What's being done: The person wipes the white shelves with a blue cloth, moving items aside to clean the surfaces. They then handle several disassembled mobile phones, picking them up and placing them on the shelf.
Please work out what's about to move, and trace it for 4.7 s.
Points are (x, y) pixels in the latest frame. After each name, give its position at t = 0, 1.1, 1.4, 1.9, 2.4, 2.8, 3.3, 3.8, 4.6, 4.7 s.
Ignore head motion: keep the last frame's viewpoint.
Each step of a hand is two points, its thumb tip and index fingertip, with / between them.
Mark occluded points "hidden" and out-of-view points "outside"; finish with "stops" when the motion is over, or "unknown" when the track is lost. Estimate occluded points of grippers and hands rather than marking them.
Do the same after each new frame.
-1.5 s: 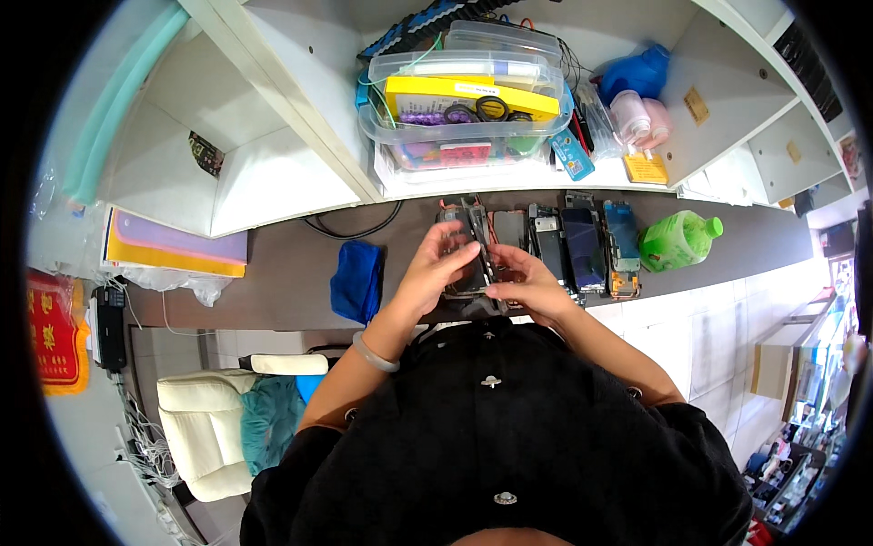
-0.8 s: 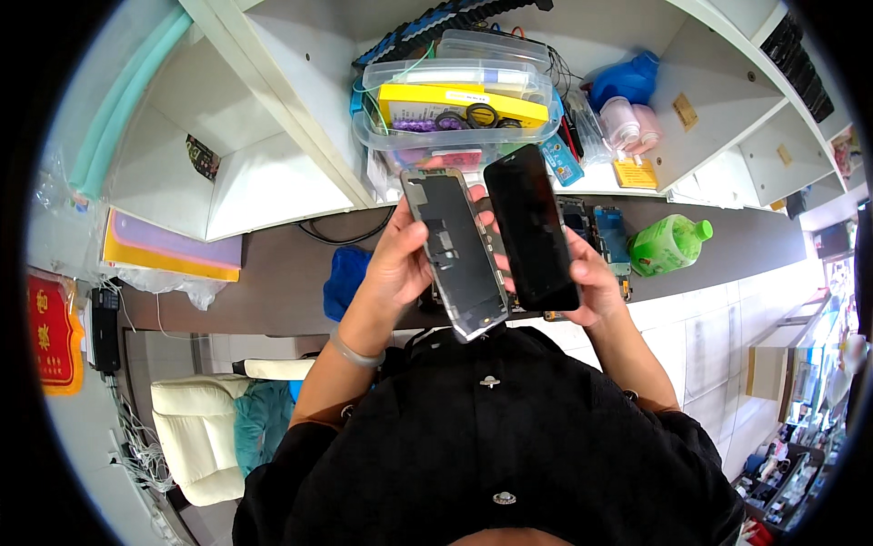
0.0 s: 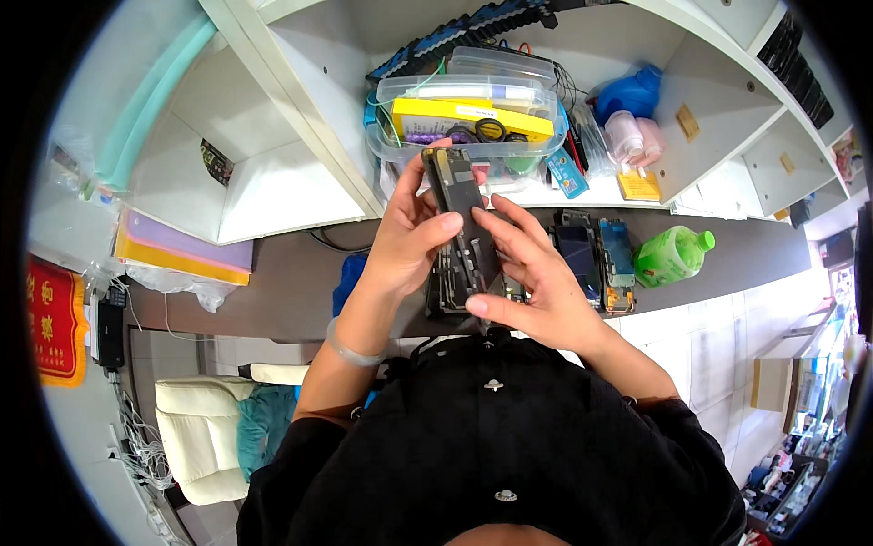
phone screen with dark metal backing: (461, 222) outside outside outside outside outside hidden hidden hidden hidden
right hand: (476, 310)/(482, 214) outside outside outside outside outside outside outside (459, 304)/(469, 254) (455, 308)/(464, 255)

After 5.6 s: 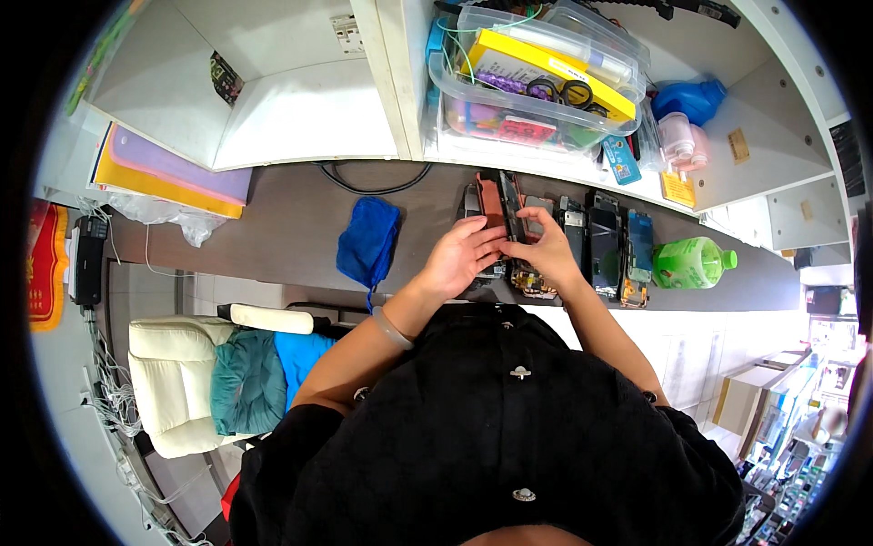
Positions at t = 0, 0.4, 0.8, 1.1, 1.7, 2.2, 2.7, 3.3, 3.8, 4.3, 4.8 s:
black phone screen with metal backing: (511, 210) (537, 219) (544, 208) (549, 208) (509, 203) (493, 208) (482, 211) (517, 222) (800, 118) hidden hidden
copper-backed phone screen: (488, 206) (501, 219) (501, 217) (501, 228) (480, 206) (473, 217) hidden hidden hidden hidden hidden
left hand: (478, 219)/(488, 220) (481, 226)/(480, 218) (489, 220)/(483, 211) (507, 203)/(503, 165) (499, 264)/(500, 229) (456, 236)/(461, 218) (461, 212)/(457, 198) (490, 219)/(500, 209) (716, 329)/(823, 110) unknown
right hand: (504, 246)/(518, 217) (546, 256)/(550, 229) (538, 232)/(549, 209) (547, 226)/(557, 204) (504, 234)/(518, 205) (487, 250)/(500, 210) (478, 257)/(491, 216) (533, 273)/(527, 231) (787, 256)/(763, 79) unknown

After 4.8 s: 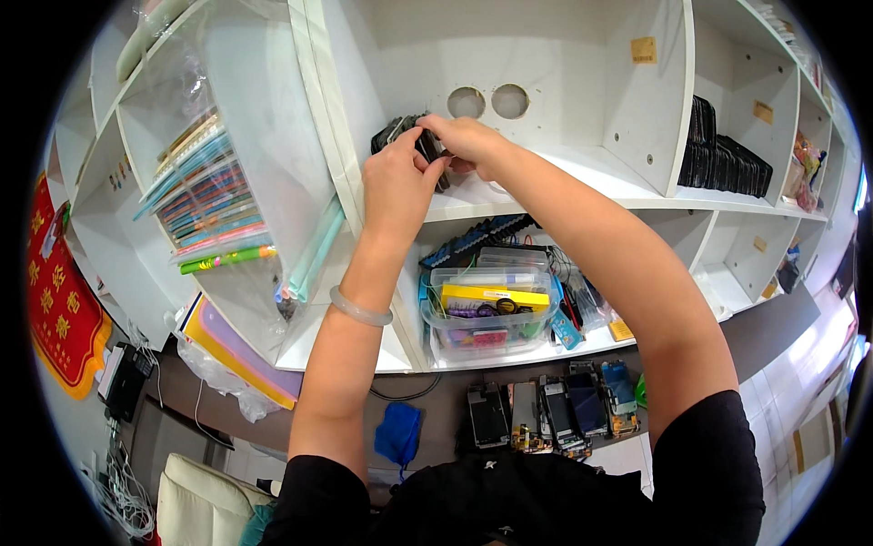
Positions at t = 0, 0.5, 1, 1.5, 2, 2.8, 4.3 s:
phone screen with silver top patch: (488, 418) (488, 418) (488, 418) (488, 418) (485, 410) (475, 403) (497, 419)
dark phone screen panel: hidden hidden hidden (524, 408) (524, 408) (524, 408) (542, 410)
left hand: (443, 161)/(422, 131) (438, 182)/(414, 132) (428, 275)/(404, 243) (458, 434)/(460, 423) (470, 421)/(472, 414) (461, 413)/(471, 409) (483, 416)/(487, 410)
right hand: (419, 120)/(427, 146) (421, 118)/(421, 144) (435, 111)/(438, 129) (514, 397)/(512, 390) (481, 441)/(491, 407) (475, 442)/(478, 405) (535, 442)/(540, 416)

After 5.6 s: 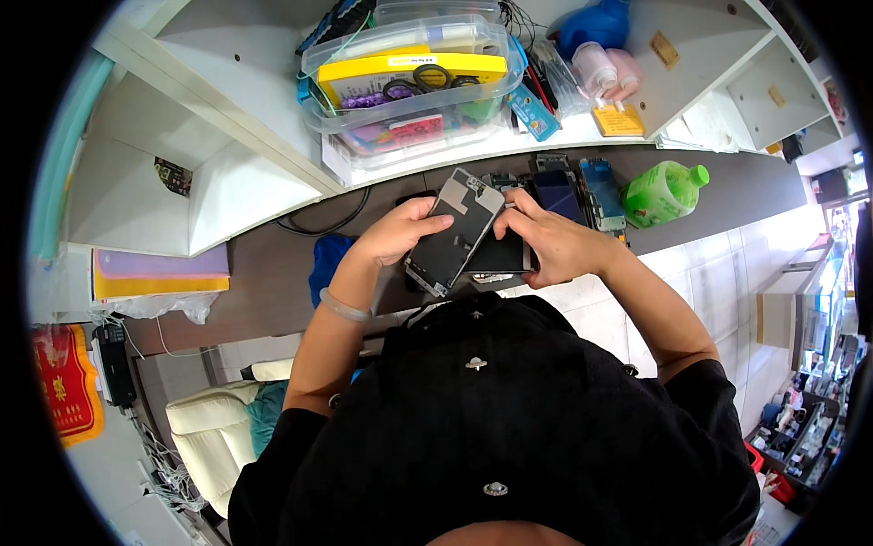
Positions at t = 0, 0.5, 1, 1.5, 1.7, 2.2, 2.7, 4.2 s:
phone screen with silver top patch: (454, 232) (443, 227) (459, 217) (461, 220) (460, 221) (436, 241) (444, 243) (477, 239)
dark phone screen panel: (499, 251) (496, 203) (492, 226) hidden hidden hidden hidden hidden
black phone screen with silver edges: hidden hidden hidden hidden hidden (516, 212) (511, 217) (533, 244)
left hand: (451, 219)/(462, 213) (435, 214)/(448, 210) (452, 205)/(461, 196) (458, 206)/(443, 194) (458, 206)/(437, 190) (430, 233)/(434, 219) (437, 237)/(440, 225) (477, 232)/(486, 220)
right hand: (532, 278)/(505, 236) (506, 219)/(510, 199) (493, 230)/(485, 205) (494, 216)/(483, 191) (493, 213)/(480, 192) (517, 242)/(521, 215) (507, 253)/(514, 216) (502, 220)/(485, 210)

